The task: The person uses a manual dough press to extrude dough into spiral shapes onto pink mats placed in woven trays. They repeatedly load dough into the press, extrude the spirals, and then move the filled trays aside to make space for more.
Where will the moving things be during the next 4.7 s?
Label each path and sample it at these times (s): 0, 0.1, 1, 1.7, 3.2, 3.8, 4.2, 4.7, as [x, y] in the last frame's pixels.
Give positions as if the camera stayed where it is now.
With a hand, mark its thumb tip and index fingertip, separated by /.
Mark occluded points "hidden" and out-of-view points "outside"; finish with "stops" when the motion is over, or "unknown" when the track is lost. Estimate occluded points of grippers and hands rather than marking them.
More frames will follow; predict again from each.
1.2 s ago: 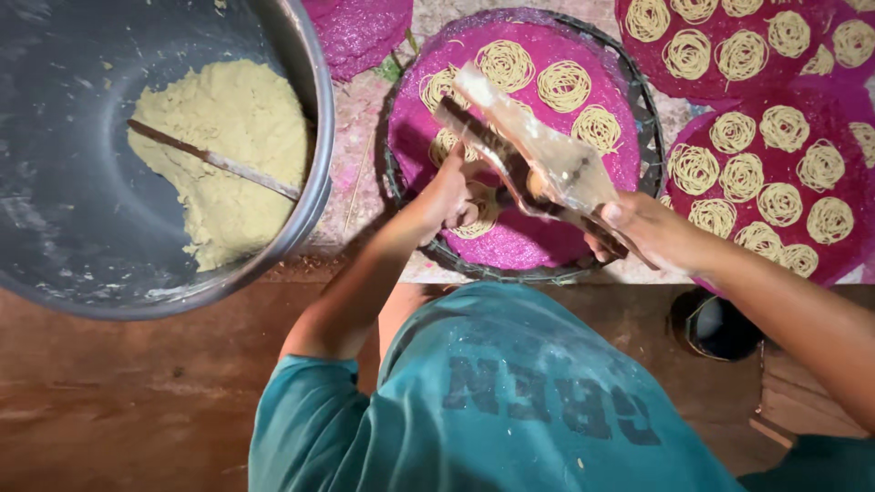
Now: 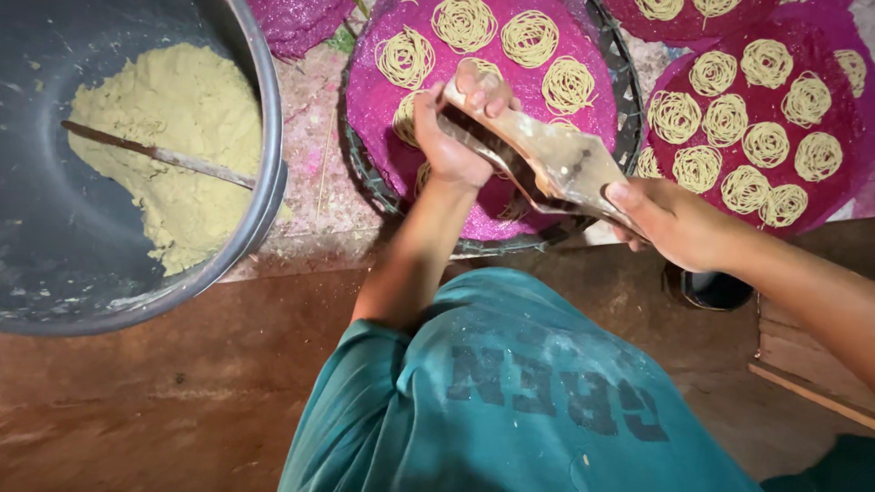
wooden dough press: [544, 164] [534, 154] [573, 161] [598, 108] outside hidden hidden hidden
left hand: [436, 82]/[461, 97] [423, 76]/[453, 93] [466, 78]/[494, 95] [483, 197]/[482, 152] outside outside outside outside
right hand: [615, 188]/[613, 230] [605, 189]/[604, 228] [646, 191]/[648, 229] [656, 169]/[630, 171] [461, 63]/[457, 47] outside outside outside

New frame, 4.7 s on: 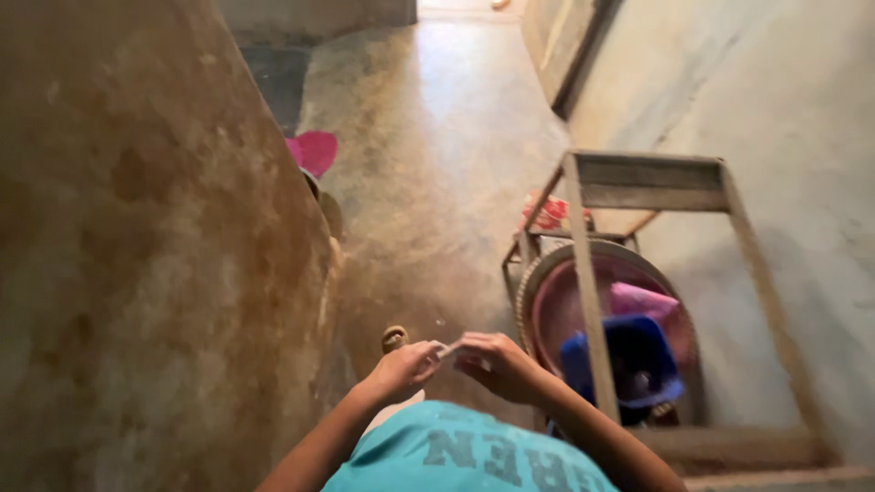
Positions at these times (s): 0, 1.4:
left hand: [441, 364]/[451, 347] outside
right hand: [463, 367]/[455, 359] outside

